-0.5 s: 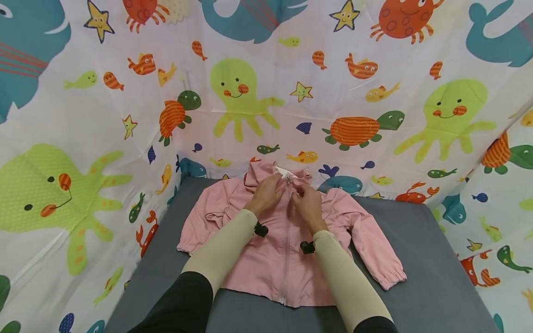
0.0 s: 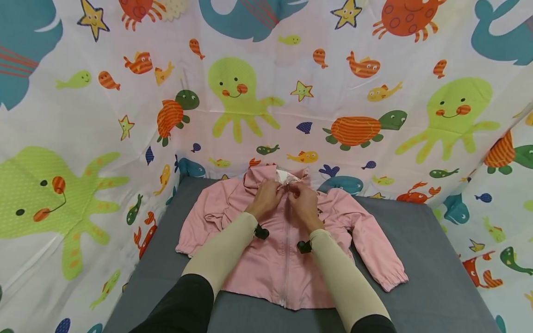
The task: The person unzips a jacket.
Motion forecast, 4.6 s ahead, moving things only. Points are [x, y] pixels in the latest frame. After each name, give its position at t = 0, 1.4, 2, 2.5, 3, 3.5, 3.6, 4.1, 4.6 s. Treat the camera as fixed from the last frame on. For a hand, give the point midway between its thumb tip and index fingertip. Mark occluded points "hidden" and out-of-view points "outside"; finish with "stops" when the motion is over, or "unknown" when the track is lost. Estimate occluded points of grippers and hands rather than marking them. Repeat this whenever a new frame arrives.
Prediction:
pink child's zip jacket: [288, 240] [287, 238] [286, 233] [285, 234] [284, 233] [283, 231] stops
left hand: [284, 190] [284, 159] [267, 125] [266, 127] [264, 142] [271, 191] [271, 201] [274, 258] [270, 285]
right hand: [292, 189] [294, 217] [276, 278] [272, 305] [290, 255] [305, 215] [306, 213] [294, 224] [285, 254]

